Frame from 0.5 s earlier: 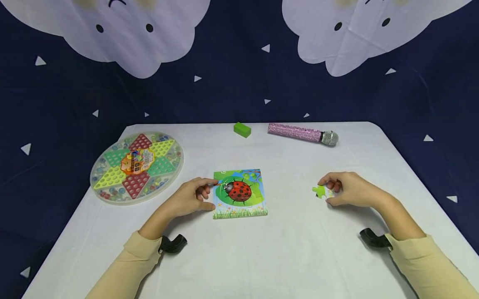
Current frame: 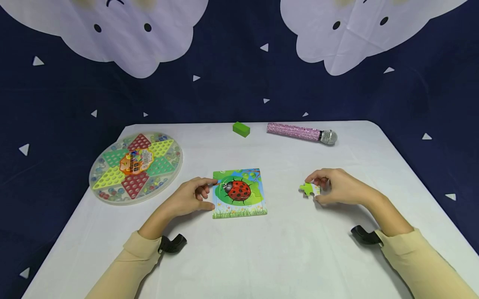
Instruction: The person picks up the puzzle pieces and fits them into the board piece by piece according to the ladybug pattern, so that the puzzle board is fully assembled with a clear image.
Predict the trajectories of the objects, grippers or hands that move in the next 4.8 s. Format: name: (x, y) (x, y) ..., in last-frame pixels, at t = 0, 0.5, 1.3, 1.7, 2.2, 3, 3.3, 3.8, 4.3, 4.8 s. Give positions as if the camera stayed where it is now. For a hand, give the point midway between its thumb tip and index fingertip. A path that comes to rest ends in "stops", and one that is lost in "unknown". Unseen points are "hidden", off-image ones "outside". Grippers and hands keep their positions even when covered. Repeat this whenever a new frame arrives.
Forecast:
green and white puzzle piece: (309, 189) (301, 190) (300, 193) (299, 194) (297, 194) (292, 196) (282, 197) (267, 200) (259, 202) hidden
right hand: (313, 192) (302, 193) (303, 195) (300, 195) (298, 196) (293, 197) (284, 198) (269, 202) (261, 206) unknown

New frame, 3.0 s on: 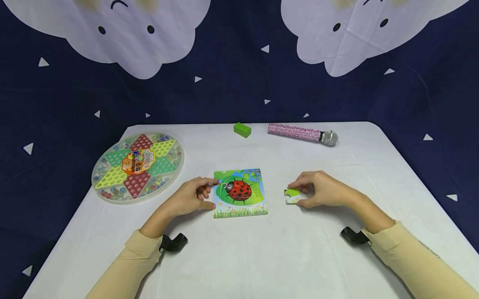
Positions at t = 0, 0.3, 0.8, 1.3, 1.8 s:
green and white puzzle piece: (293, 196) (282, 197) (267, 200) (259, 202) hidden
right hand: (294, 197) (284, 198) (269, 202) (261, 206) unknown

